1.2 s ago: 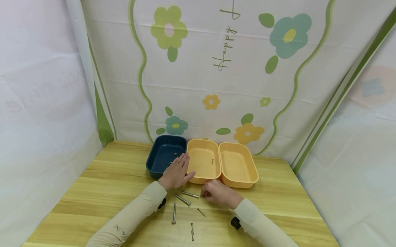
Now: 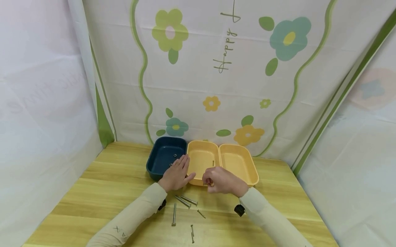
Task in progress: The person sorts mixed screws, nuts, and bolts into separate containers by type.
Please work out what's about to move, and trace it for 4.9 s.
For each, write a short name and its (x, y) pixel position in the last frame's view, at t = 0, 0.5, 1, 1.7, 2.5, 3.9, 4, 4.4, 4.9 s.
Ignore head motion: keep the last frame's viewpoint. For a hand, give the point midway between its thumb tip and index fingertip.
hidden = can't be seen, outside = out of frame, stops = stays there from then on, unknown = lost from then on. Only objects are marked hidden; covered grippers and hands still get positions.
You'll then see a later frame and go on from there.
small dark screw: (206, 185) (204, 169) (202, 162) (211, 161) stops
small dark screw: (201, 214) (201, 214) (201, 214) (201, 214) (201, 214) (200, 212) (200, 212) (203, 211) (206, 200)
right hand: (207, 187) (205, 172) (204, 165) (207, 164) (213, 181) (201, 217) (201, 217) (205, 216) (209, 203)

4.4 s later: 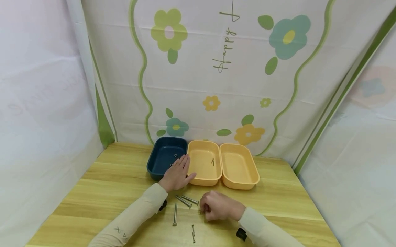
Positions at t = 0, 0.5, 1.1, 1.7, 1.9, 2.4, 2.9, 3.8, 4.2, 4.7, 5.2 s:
small dark screw: (204, 211) (206, 200) (207, 181) (207, 167) (207, 166) (205, 168) (208, 167) (212, 165) stops
right hand: (206, 215) (209, 202) (209, 184) (208, 170) (208, 168) (205, 165) (207, 173) (199, 208) (192, 224) (190, 234) (193, 236)

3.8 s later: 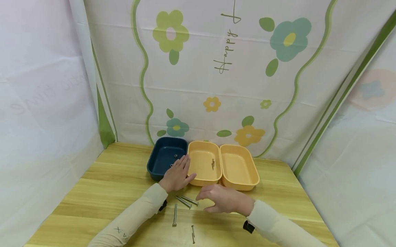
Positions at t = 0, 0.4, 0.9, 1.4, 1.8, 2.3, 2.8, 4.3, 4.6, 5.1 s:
small dark screw: (192, 230) (192, 230) (192, 230) (193, 230) (199, 226) (207, 213) (212, 197) (204, 169) (192, 164) (192, 164)
right hand: (199, 209) (192, 224) (190, 234) (193, 236) (202, 230) (209, 217) (212, 200) (206, 166) (210, 165) (210, 176)

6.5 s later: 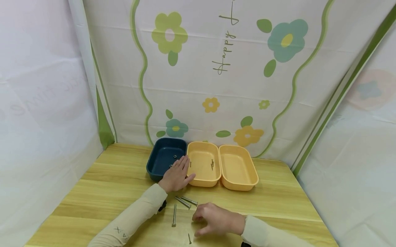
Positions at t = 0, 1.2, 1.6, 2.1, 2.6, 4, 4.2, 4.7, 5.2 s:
small dark screw: (189, 239) (195, 230) (200, 217) (206, 199) (212, 182) (191, 166) stops
right hand: (193, 232) (198, 232) (204, 220) (209, 201) (214, 185) (212, 157) (218, 157) (237, 164) (247, 169)

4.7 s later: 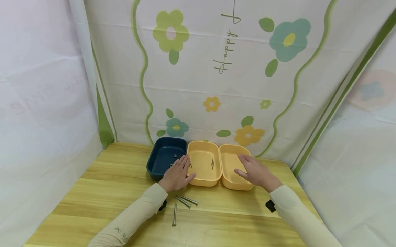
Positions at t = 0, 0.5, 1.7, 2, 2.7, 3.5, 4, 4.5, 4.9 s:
long silver bolt: (174, 215) (174, 215) (174, 215) (174, 215) (174, 215) (174, 215) (180, 212) (186, 199) (193, 185)
right hand: (238, 164) (248, 169) (249, 173) (248, 173) unknown

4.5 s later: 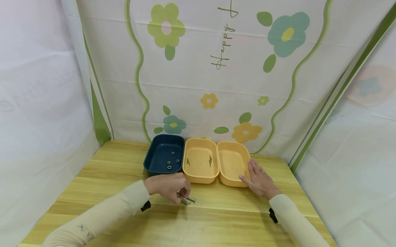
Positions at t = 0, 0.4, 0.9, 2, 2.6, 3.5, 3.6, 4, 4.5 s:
long silver bolt: (183, 198) (189, 184) (203, 168) (229, 168) (240, 172) stops
left hand: (181, 202) (188, 187) (201, 171) (225, 169) (224, 165) (199, 177) (196, 180) (184, 196) (174, 204)

